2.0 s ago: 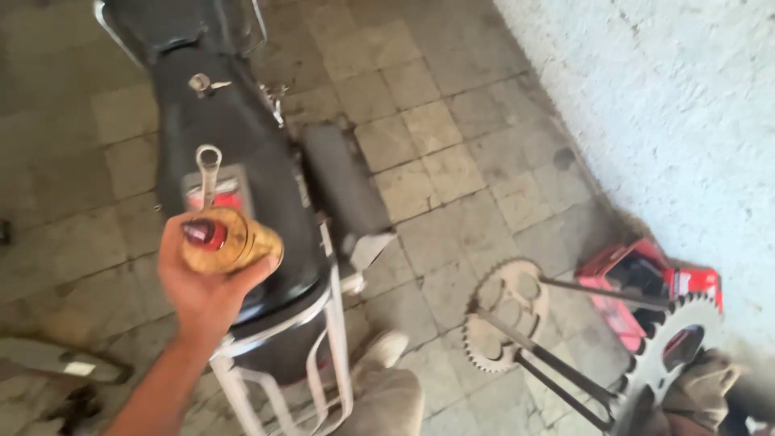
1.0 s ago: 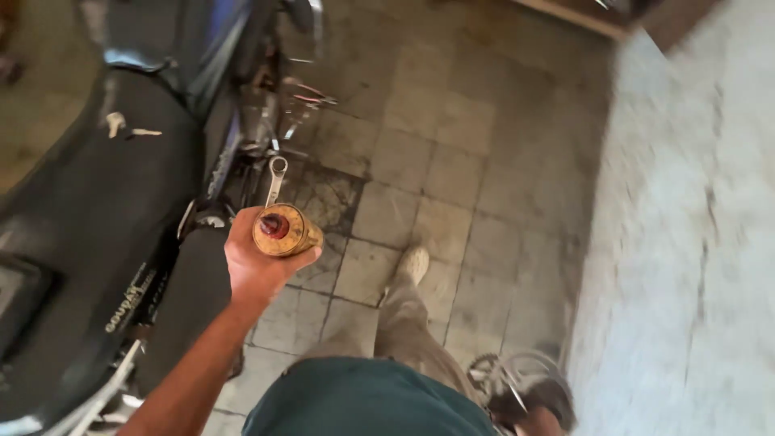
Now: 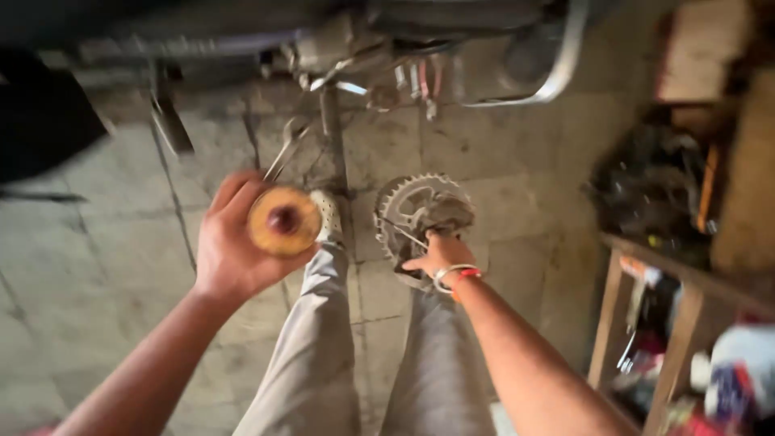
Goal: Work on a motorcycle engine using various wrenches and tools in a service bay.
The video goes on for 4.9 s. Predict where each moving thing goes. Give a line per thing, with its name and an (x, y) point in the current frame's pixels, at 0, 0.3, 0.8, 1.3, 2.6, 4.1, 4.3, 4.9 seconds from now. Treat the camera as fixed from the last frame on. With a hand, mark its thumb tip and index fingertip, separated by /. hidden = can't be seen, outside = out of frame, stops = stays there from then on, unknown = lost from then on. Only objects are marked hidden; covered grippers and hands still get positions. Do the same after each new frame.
yellow oil bottle with red nozzle: (285, 220) (394, 163) (388, 155) (372, 147) hidden (384, 176) stops
long double-ended ring wrench: (274, 167) (383, 133) (367, 141) (344, 143) (352, 155) stops
stool made of sprockets: (419, 222) (413, 236) (415, 260) (419, 255) hidden hidden hidden hidden
dirty grey-brown rag: (443, 220) (425, 226) (436, 269) (398, 155) (398, 81) (395, 91) (422, 107) (411, 101)
green-handled screwdriver: hidden hidden hidden (397, 139) hidden (397, 181) stops
left hand: (311, 241)/(274, 190) (400, 183)/(383, 141) (399, 172)/(381, 149) (383, 158)/(361, 143) (396, 118)/(377, 87) (393, 90)/(384, 88) (388, 76)/(402, 67) (403, 75)/(400, 61)
right hand: (405, 269)/(429, 239) (392, 261)/(411, 237) (431, 286)/(436, 274) (395, 153)/(405, 150) (404, 113)/(407, 79) (394, 91)/(406, 90) (446, 45)/(429, 40) (415, 62)/(416, 71)

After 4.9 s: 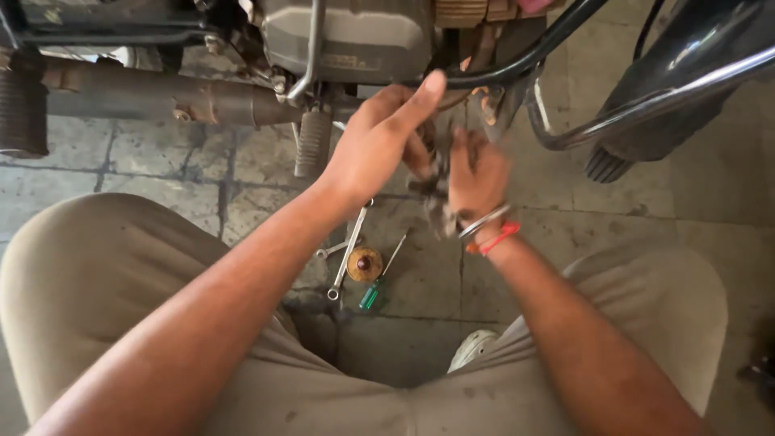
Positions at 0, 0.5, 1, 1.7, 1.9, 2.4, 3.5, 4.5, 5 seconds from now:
dirty grey-brown rag: (436, 184) (409, 283) (442, 235) (472, 198) (464, 176) (472, 177) (521, 147) (550, 166) (538, 206)
green-handled screwdriver: (380, 276) (380, 276) (431, 239) (488, 185) (479, 182) (497, 160) (482, 172) (516, 255) (551, 259)
left hand: (421, 70)/(433, 100) (410, 72)/(417, 104) (413, 142)/(402, 152) (446, 209)/(439, 183) (439, 200)/(431, 181) (445, 187)/(431, 195) (424, 218)/(419, 213) (446, 259)/(434, 267) (441, 222)/(431, 221)
right hand: (455, 134)/(454, 153) (388, 254)/(405, 257) (432, 223)/(445, 228) (491, 155)/(488, 148) (484, 146)/(475, 141) (498, 133)/(491, 124) (634, 84)/(608, 61) (688, 122)/(639, 94) (581, 160)/(575, 160)

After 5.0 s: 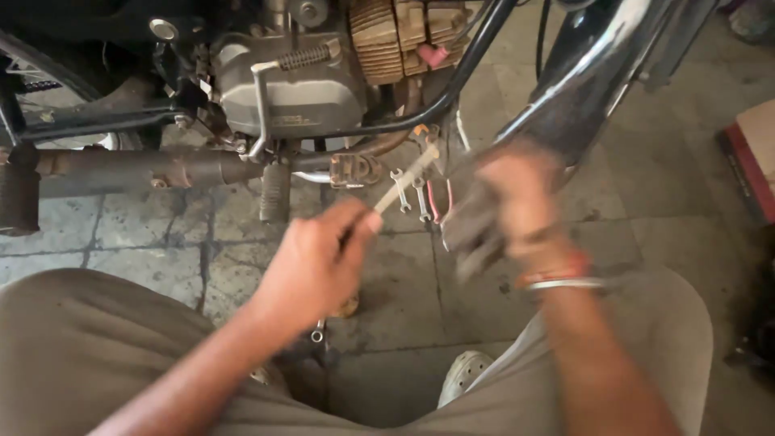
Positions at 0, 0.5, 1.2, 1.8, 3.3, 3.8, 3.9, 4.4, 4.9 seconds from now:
long double-ended ring wrench: (321, 325) (321, 325) (321, 325) (321, 325) (321, 325) (321, 325) (321, 325) (356, 219) (382, 191)
dirty grey-brown rag: (482, 218) (430, 281) stops
green-handled screwdriver: (381, 208) (357, 238) (421, 299) (367, 308) stops
left hand: (379, 233)/(372, 235) (355, 223)/(340, 208) (279, 116)/(243, 89) (290, 93)/(265, 57) (345, 246)/(361, 224) (297, 85)/(301, 62) (305, 79)/(302, 52) (333, 144)/(278, 161) (341, 166)/(314, 163)
right hand: (502, 172)/(499, 173) (400, 212)/(379, 211) (412, 278)/(420, 287) (428, 252)/(442, 249) (431, 243)/(445, 250) (337, 272)/(355, 265) (334, 275)/(350, 271) (379, 218)/(378, 216) (396, 190)/(391, 189)

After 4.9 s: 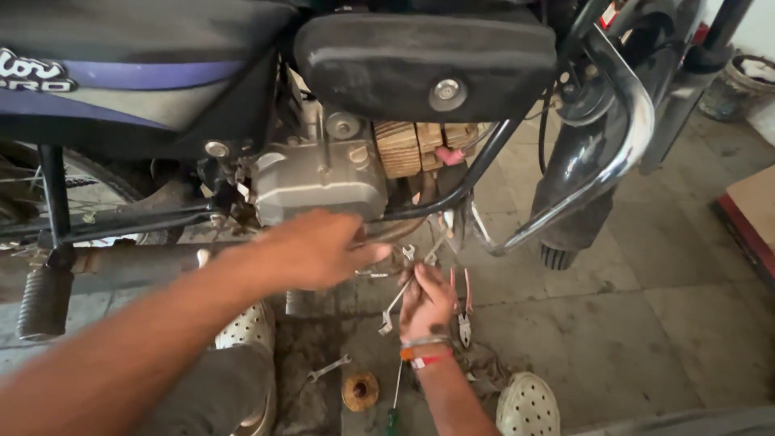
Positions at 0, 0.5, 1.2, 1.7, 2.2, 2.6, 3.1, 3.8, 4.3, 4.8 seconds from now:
long double-ended ring wrench: (415, 279) (374, 238) (364, 212) (354, 210) (354, 213) (355, 223) (357, 222) (353, 226) (356, 221) (346, 221)
left hand: (382, 260)/(351, 255) (396, 202)/(394, 232) (389, 198)/(379, 214) (378, 192)/(370, 211) (380, 194)/(373, 214) (386, 201)/(374, 221) (382, 200)/(372, 219) (379, 203)/(370, 222) (381, 198)/(374, 216) (376, 200)/(368, 221)
right hand: (421, 271)/(416, 270) (373, 261)/(379, 230) (444, 144)/(440, 157) (443, 145)/(444, 155) (446, 143)/(455, 160) (443, 143)/(435, 162) (447, 144)/(449, 163) (448, 142)/(444, 163) (447, 146)/(444, 154) (453, 146)/(443, 152)

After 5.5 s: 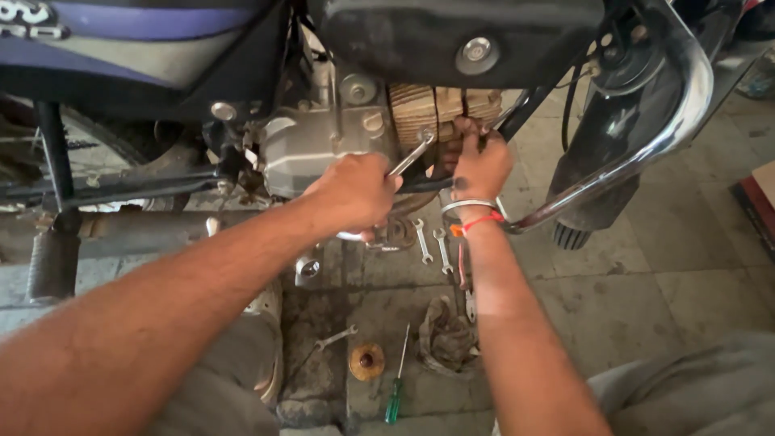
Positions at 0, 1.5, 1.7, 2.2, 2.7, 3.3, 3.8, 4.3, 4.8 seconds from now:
long double-ended ring wrench: (369, 200) (366, 206) (366, 209) (365, 207) (368, 206) (381, 211) (375, 210) (397, 199) (419, 189)
pink spark plug cap: (478, 130) (474, 127) (474, 128) (478, 134) (474, 128) (547, 149) (516, 145) stops
left hand: (399, 179)/(383, 201) (396, 186)/(381, 204) (398, 189)/(381, 211) (399, 189)/(381, 210) (401, 190)/(383, 211) (413, 195)/(396, 210) (408, 190)/(392, 210) (398, 208)/(398, 198) (392, 191)/(371, 186)
right hand: (471, 122)/(460, 126) (474, 119)/(460, 120) (475, 117)/(453, 123) (469, 123)/(461, 126) (472, 121)/(448, 121) (541, 140)/(529, 150) (472, 166)/(484, 158) (434, 175)/(413, 175) (449, 160)/(435, 162)

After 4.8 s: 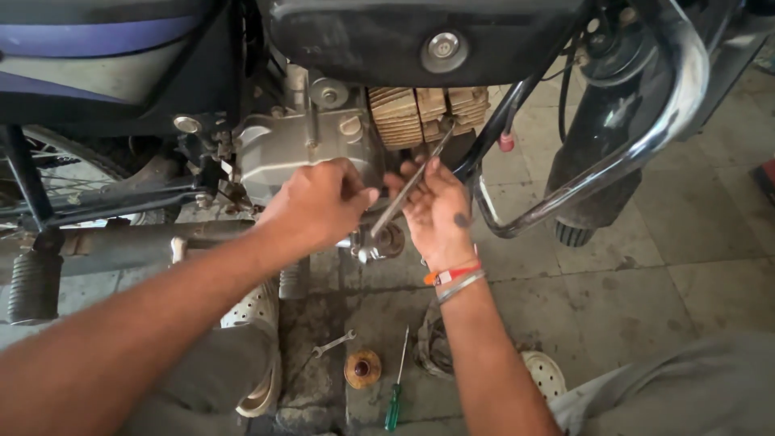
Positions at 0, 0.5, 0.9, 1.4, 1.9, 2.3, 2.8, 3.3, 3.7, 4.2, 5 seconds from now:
long double-ended ring wrench: (407, 191) (394, 168) (391, 168) (394, 171) (397, 168) (429, 140) (401, 170) (402, 176) (403, 175) (403, 181) (402, 192)
left hand: (372, 197)/(352, 192) (374, 189)/(347, 182) (358, 230)/(335, 215) (314, 209)/(327, 211) (300, 223)/(315, 214) (309, 222)/(317, 211) (309, 233)/(319, 211) (310, 241)/(317, 219) (314, 245)/(324, 224) (350, 236)/(335, 229) (382, 262)/(358, 232)
right hand: (436, 160)/(422, 162) (424, 141)/(409, 148) (422, 140)/(409, 150) (422, 142)/(415, 164) (317, 168)/(333, 198) (284, 139)/(304, 177) (287, 184)/(303, 204) (295, 230)/(309, 242) (298, 223)/(315, 232) (415, 164)/(423, 171) (425, 158)/(408, 173)

